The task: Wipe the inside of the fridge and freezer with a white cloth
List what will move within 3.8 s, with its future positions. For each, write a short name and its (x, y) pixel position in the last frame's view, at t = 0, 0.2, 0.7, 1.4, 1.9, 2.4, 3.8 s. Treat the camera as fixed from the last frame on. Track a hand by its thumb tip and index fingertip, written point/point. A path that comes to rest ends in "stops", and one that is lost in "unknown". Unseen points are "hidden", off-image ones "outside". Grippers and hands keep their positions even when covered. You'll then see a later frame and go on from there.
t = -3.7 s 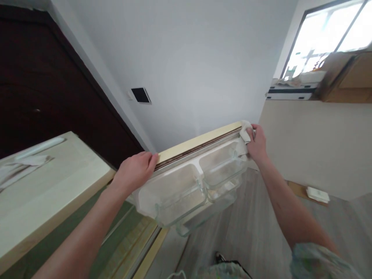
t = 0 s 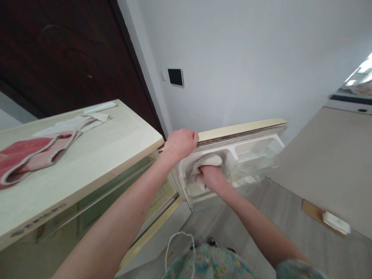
white cloth: (205, 166) (214, 164) (195, 171) (217, 163) (239, 175) (240, 172) (257, 165)
right hand: (202, 172)/(201, 173) (213, 162)/(214, 163) (190, 179)/(184, 175) (213, 162)/(214, 157) (238, 170)/(239, 165) (241, 160)/(237, 162) (273, 154)/(274, 153)

